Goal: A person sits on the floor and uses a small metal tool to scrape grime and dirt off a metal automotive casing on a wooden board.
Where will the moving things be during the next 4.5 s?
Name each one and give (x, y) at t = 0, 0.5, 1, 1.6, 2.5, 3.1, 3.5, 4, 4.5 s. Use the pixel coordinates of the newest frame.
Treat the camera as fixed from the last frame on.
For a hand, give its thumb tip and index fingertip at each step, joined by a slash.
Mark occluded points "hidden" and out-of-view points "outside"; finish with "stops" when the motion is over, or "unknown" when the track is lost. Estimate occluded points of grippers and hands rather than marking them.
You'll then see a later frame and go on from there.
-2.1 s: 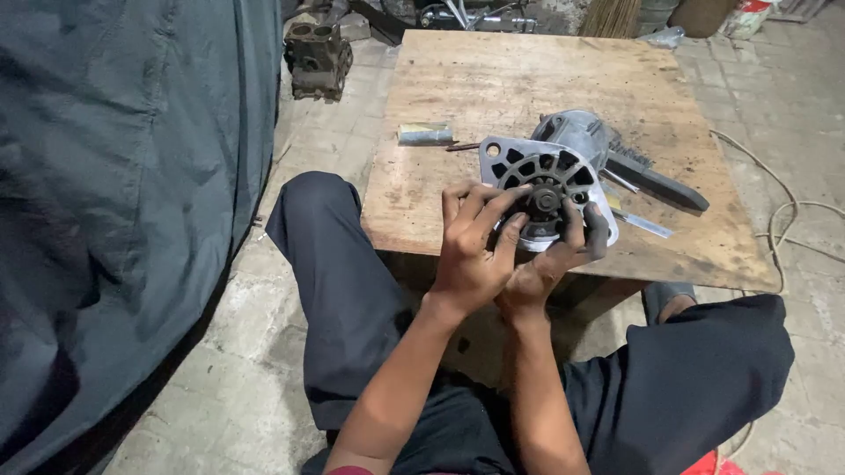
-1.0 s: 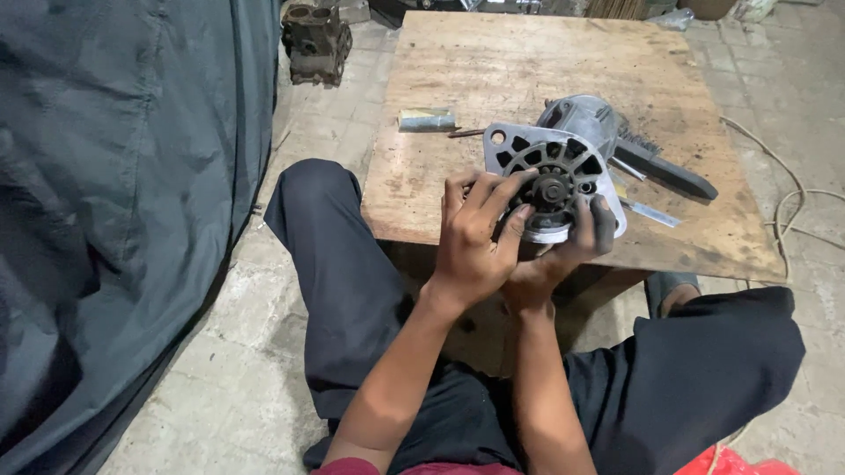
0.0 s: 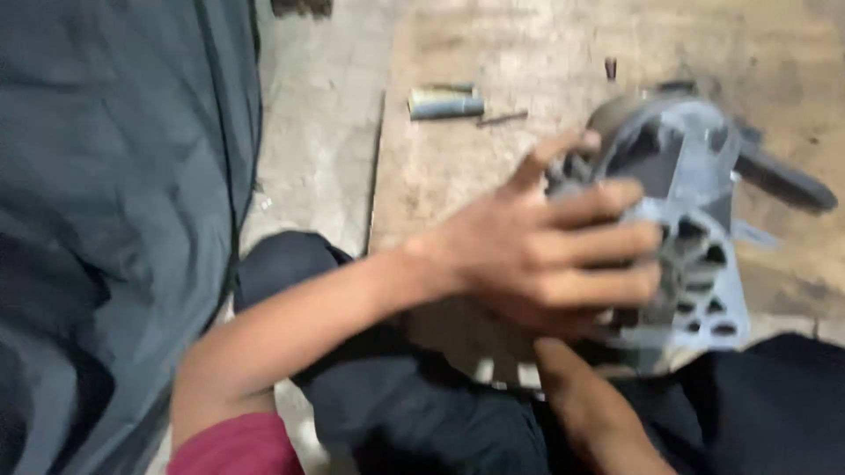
gray metal starter motor casing: (671, 218) (640, 267) (588, 220) (558, 182) (563, 173) (563, 172) (565, 171) (561, 179) (571, 154)
left hand: (642, 309)/(638, 271) (625, 368)/(599, 378) (553, 279)/(551, 267) (525, 242)/(529, 203) (534, 226)/(527, 163) (534, 225)/(485, 173) (581, 244)/(485, 167) (581, 243)/(481, 163) (583, 230)/(494, 155)
right hand: (470, 298)/(511, 278) (471, 312)/(492, 288) (470, 324)/(480, 298) (520, 315)/(509, 298) (573, 158)/(584, 133) (572, 157)/(595, 138) (572, 153)/(584, 155) (588, 172)/(573, 158) (595, 124)/(601, 126)

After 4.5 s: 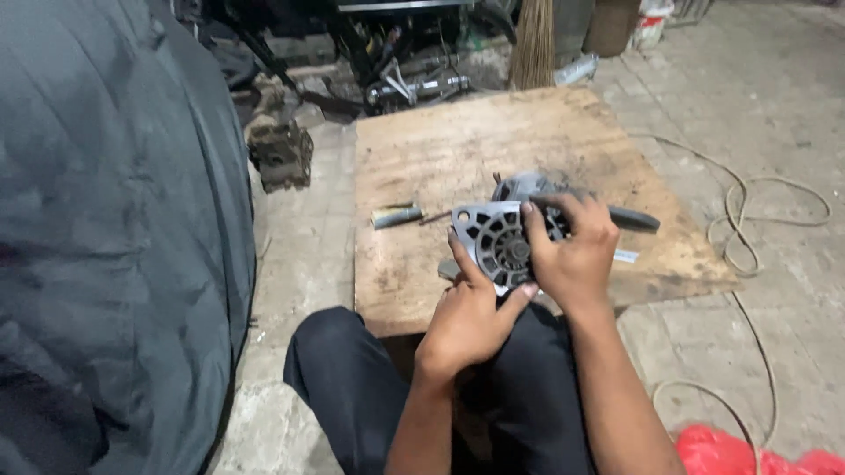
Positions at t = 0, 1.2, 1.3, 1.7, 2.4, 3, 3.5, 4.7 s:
gray metal starter motor casing: (515, 228) (517, 246) (518, 246) (524, 240) (522, 236) (520, 239) (511, 243) (524, 253)
left hand: (538, 289)/(455, 237) (545, 315)/(478, 246) (548, 318)/(473, 251) (548, 321)/(467, 261) (566, 318)/(502, 266) (562, 444)/(582, 431) unknown
right hand: (528, 203)/(533, 204) (526, 214)/(536, 215) (529, 217)/(536, 216) (533, 212)/(541, 211) (537, 203)/(540, 202) (534, 203)/(539, 206) (527, 210)/(533, 212) (544, 246)/(543, 239)

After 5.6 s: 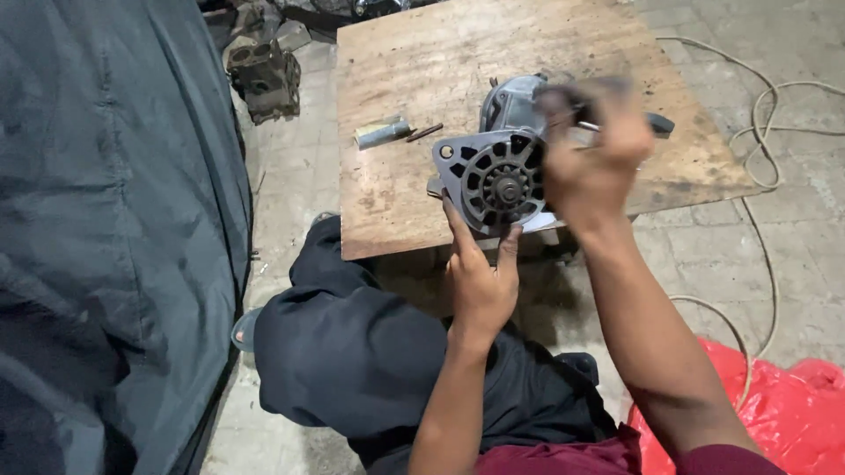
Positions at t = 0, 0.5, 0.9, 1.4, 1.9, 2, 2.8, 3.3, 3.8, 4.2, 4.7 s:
thin flat metal scraper blade: (628, 163) (628, 163) (611, 165) (604, 170) (595, 182) (599, 187) (604, 220) (626, 171) (577, 203) (565, 217) (565, 207)
left hand: (514, 238)/(443, 201) (519, 234)/(446, 199) (518, 233)/(446, 200) (515, 234)/(445, 203) (514, 239)/(446, 208) (513, 240)/(445, 209) (519, 242)/(452, 209) (515, 244)/(445, 207) (516, 246)/(446, 208) (517, 251)/(448, 216) (516, 251)/(449, 220)
right hand: (545, 104)/(548, 102) (586, 169)/(595, 147) (610, 169)/(615, 155) (601, 174)/(603, 164) (587, 186)/(591, 173) (590, 195)/(595, 178) (605, 234)/(600, 220) (651, 189)/(651, 172) (601, 214)/(610, 196) (573, 230)/(578, 202) (577, 212)/(586, 186)

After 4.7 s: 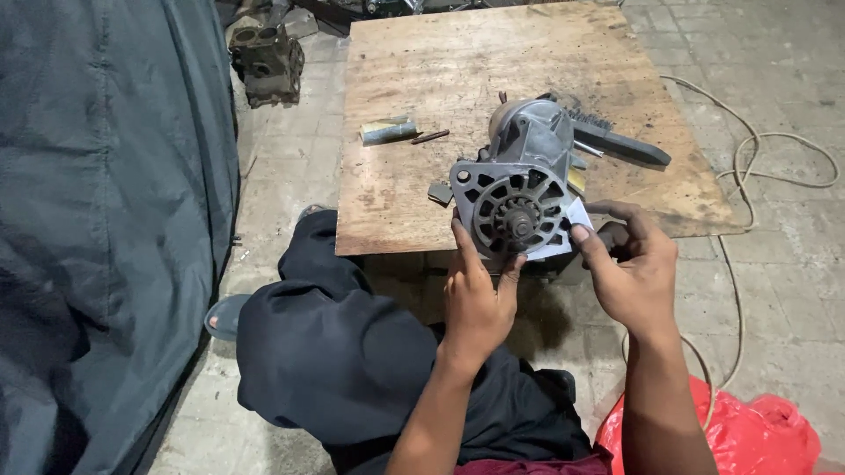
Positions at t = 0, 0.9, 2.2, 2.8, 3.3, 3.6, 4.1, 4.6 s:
thin flat metal scraper blade: (581, 222) (574, 232) (559, 236) (552, 240) (562, 239) (559, 239) (547, 253) (541, 257)
right hand: (583, 229)/(593, 205) (579, 241)/(571, 230) (566, 245)/(561, 227) (566, 247)/(554, 233) (572, 245)/(563, 230) (572, 246)/(560, 233) (559, 260)/(547, 246) (557, 264)/(544, 251)

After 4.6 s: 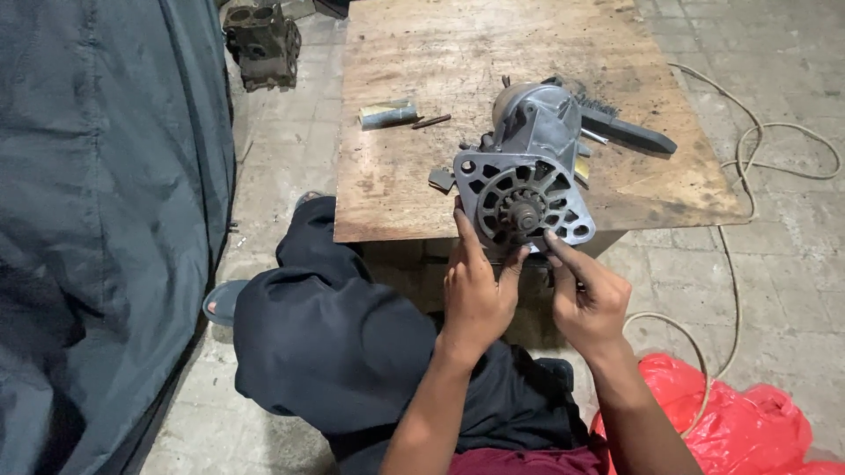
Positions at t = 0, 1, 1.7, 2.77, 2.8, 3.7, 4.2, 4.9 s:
thin flat metal scraper blade: (543, 247) (552, 246) (564, 235) (549, 242) (547, 242) (553, 272) (558, 275) (572, 269)
right hand: (559, 255)/(546, 241) (565, 247)/(563, 243) (576, 244)/(571, 236) (559, 248)/(551, 244) (559, 247)/(551, 243) (538, 297)/(532, 250) (546, 266)/(530, 254) (558, 254)/(546, 252)

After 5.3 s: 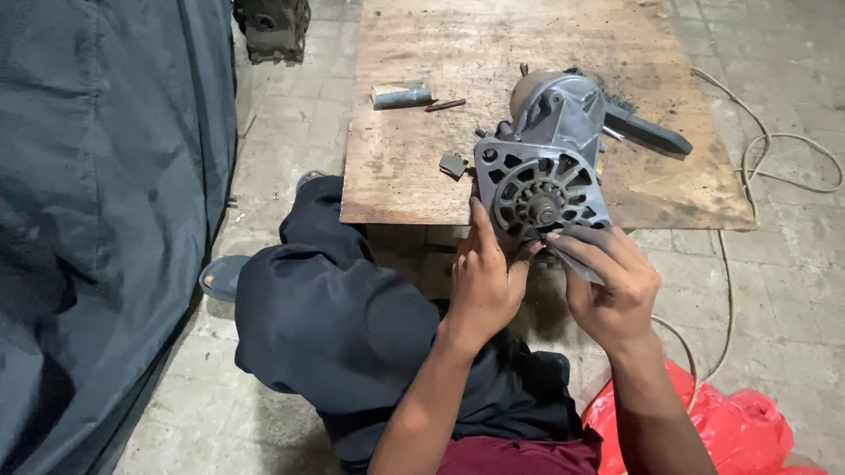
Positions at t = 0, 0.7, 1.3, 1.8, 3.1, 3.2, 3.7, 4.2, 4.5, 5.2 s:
thin flat metal scraper blade: (574, 263) (576, 262) (576, 263) (579, 265) (580, 262) (581, 263) (580, 262) (578, 253) (574, 245) (565, 246)

